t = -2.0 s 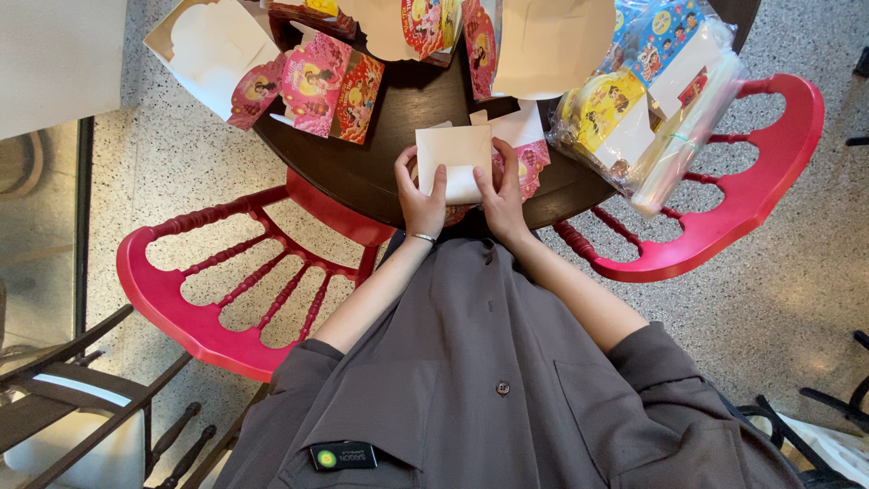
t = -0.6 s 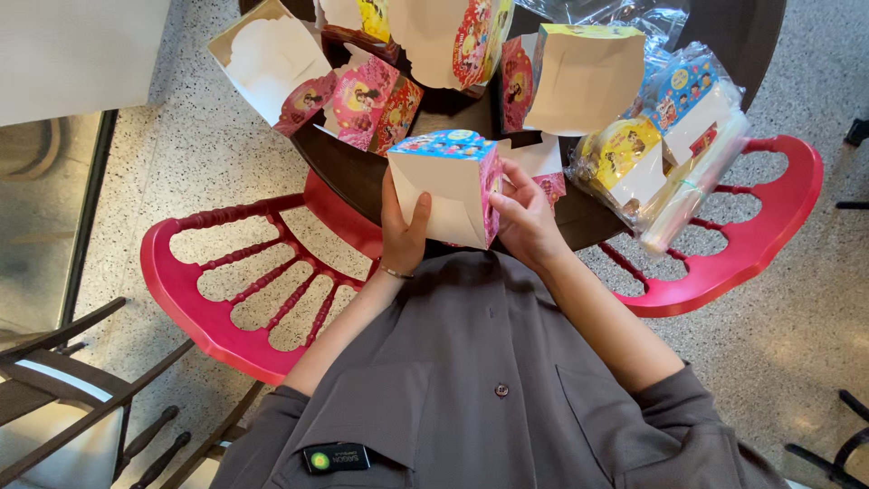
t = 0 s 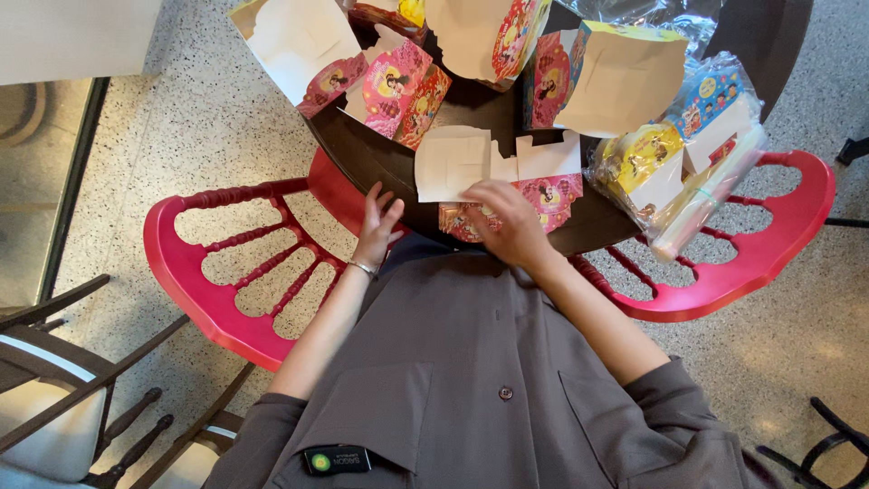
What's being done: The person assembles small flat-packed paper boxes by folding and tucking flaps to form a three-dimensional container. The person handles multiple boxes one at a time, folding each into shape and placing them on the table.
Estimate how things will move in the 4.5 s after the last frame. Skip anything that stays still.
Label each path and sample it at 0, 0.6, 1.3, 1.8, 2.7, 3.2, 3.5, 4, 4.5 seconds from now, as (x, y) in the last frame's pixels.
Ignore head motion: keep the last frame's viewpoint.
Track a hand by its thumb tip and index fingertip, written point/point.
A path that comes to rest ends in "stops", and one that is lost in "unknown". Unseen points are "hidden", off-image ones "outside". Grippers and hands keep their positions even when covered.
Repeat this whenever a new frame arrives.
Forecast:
colorful cartoon paper box: (452, 164) (428, 195) (453, 195) (453, 195) (453, 195) (332, 211) (326, 190) (412, 178) (431, 120)
colorful cartoon paper box: (523, 193) (522, 181) (508, 198) (507, 167) (643, 125) (589, 189) (588, 184) (537, 202) (557, 200)
left hand: (402, 200)/(379, 177) (399, 211)/(397, 185) (360, 220)/(343, 210) (468, 196)/(466, 182) (486, 221)/(471, 155) (296, 222)/(328, 204) (335, 217)/(329, 205) (381, 197)/(372, 181) (378, 140)/(377, 116)
right hand: (471, 206)/(463, 187) (477, 181)/(489, 134) (495, 234)/(497, 186) (507, 206)/(500, 167) (682, 161)/(657, 160) (635, 201)/(618, 223) (630, 193)/(616, 218) (573, 197)/(568, 219) (596, 192)/(591, 212)

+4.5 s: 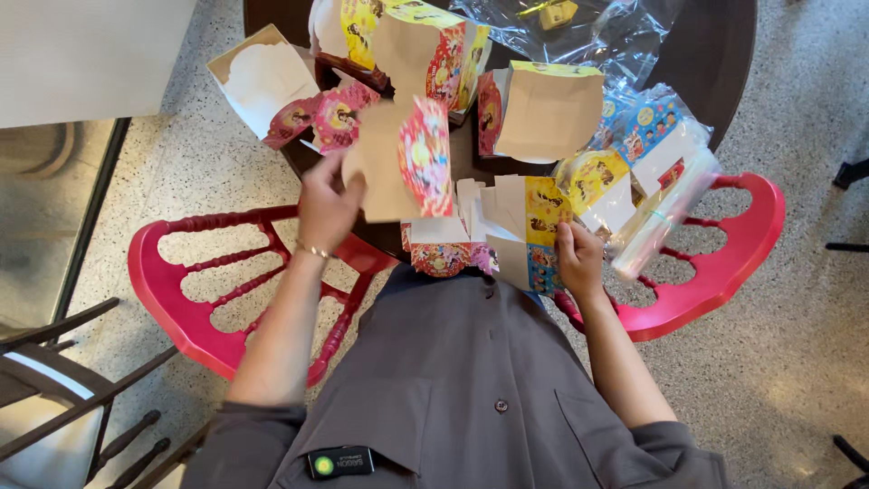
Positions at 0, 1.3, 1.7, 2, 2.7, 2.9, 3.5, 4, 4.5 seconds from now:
colorful cartoon paper box: (401, 160) (433, 101) stops
colorful cartoon paper box: (527, 231) (477, 196) (458, 231) (446, 244) (426, 249) (454, 268) (450, 327) (463, 237) (458, 222)
left hand: (360, 177)/(361, 156) (416, 234)/(375, 169) (473, 265)/(451, 220) (440, 281)/(455, 246) (388, 233)/(419, 229) (375, 241)/(412, 265) (390, 348)/(429, 307) (430, 235)/(407, 192) (440, 204)/(417, 167)
right hand: (562, 223)/(559, 242) (525, 207)/(526, 190) (491, 231)/(481, 212) (484, 241)/(464, 223) (471, 258)/(472, 252) (514, 259)/(512, 254) (510, 314)/(501, 301) (513, 226)/(510, 216) (502, 227)/(502, 183)

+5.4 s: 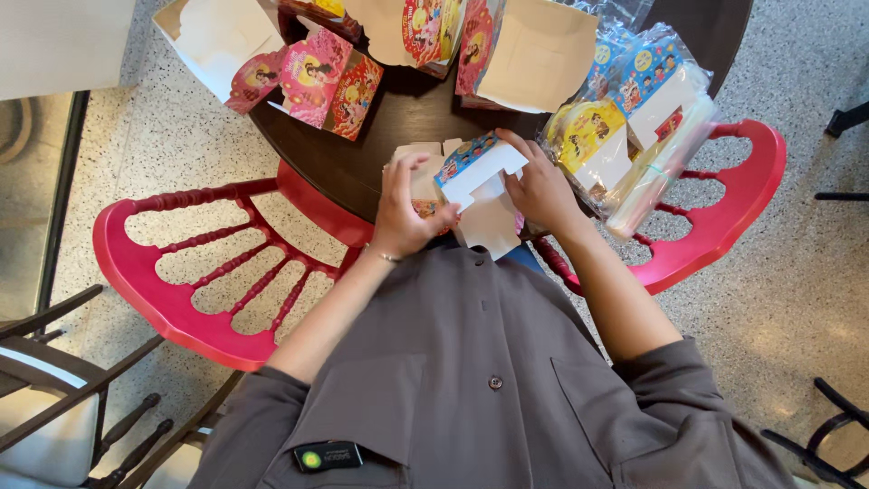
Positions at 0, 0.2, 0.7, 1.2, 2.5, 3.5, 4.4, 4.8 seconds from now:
colorful cartoon paper box: (475, 187) (480, 187) (455, 194) (459, 199) (459, 197) (453, 194) stops
left hand: (457, 206)/(424, 160) (471, 214)/(441, 164) (419, 181)/(411, 169) (427, 185)/(425, 181) (452, 166)/(450, 161) (441, 200)/(411, 160) (434, 197)/(408, 155) (432, 193)/(403, 162)
right hand: (509, 180)/(502, 136) (512, 178)/(503, 142) (494, 177)/(477, 156) (503, 186)/(473, 169) (465, 166)/(464, 161) (492, 188)/(490, 171) (480, 175)/(482, 148) (471, 185)/(482, 152)

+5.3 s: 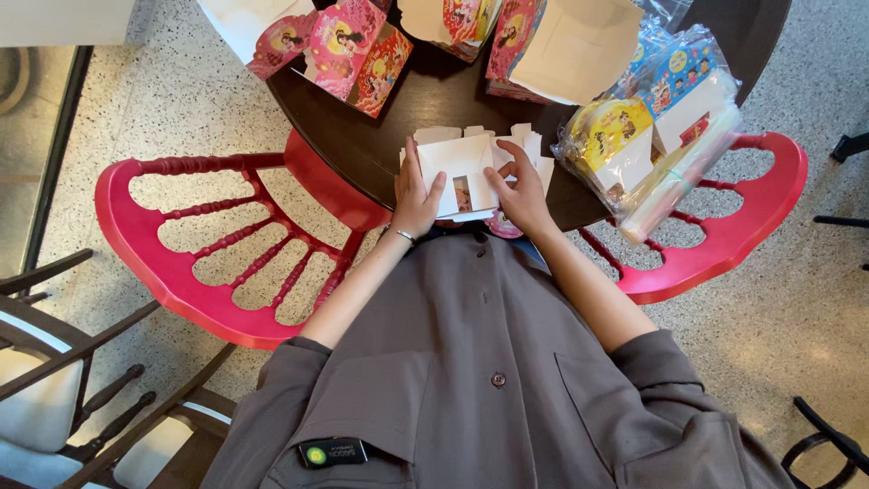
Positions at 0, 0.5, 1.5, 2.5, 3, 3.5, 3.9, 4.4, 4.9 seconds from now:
left hand: (441, 175)/(407, 141) (436, 179)/(405, 143) (437, 190)/(438, 191) (437, 181)/(414, 171) (440, 177)/(415, 151) stops
right hand: (485, 175)/(497, 144) (488, 176)/(496, 146) (479, 199)/(477, 201) (463, 183)/(476, 199) (467, 176)/(492, 155) (469, 178)/(486, 144) (466, 168)/(483, 142) (465, 174)/(489, 136) (470, 175)/(490, 136)

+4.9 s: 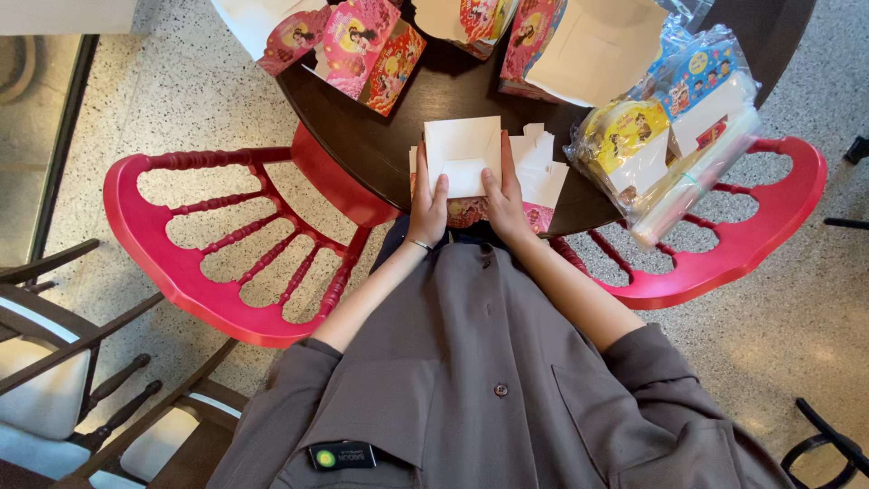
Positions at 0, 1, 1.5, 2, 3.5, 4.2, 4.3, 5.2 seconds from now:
colorful cartoon paper box: (463, 159) (462, 172) outside outside hidden hidden hidden hidden
colorful cartoon paper box: (498, 181) (498, 181) (498, 181) (498, 181) (499, 214) (509, 224) (473, 204) (467, 214)
left hand: (445, 176)/(423, 144) (439, 191)/(418, 149) (417, 156)/(418, 123) (437, 184)/(436, 166) (468, 228)/(464, 167) (476, 178)/(477, 178) (463, 154)/(464, 158) (429, 198)/(407, 163)
right hand: (482, 171)/(503, 133) (495, 183)/(507, 142) outside outside (527, 216)/(531, 210) (556, 229)/(547, 198) (584, 225)/(572, 182) (495, 220)/(496, 212)

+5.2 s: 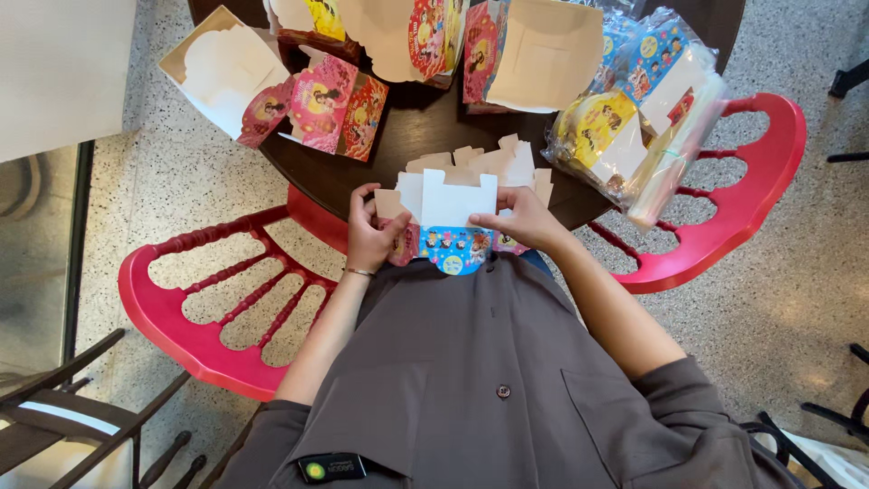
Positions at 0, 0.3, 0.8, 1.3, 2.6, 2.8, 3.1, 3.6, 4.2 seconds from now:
colorful cartoon paper box: (445, 221) (446, 219) (451, 186) (455, 208) (458, 222) (457, 217) (459, 211) (454, 204) (449, 210)
left hand: (407, 214)/(380, 186) (416, 232)/(367, 178) (420, 218)/(402, 202) (437, 206)/(423, 196) (430, 211)/(434, 207) (447, 199)/(439, 184) (451, 184)/(449, 180) (436, 214)/(412, 169) (436, 208)/(411, 179)
right hand: (475, 221)/(476, 213) (468, 228)/(467, 209) (489, 176)/(537, 131) (485, 203)/(491, 175) (491, 202)/(486, 193) (478, 196)/(484, 177) (476, 185)/(480, 179) (484, 211)/(490, 198) (462, 246)/(486, 179)

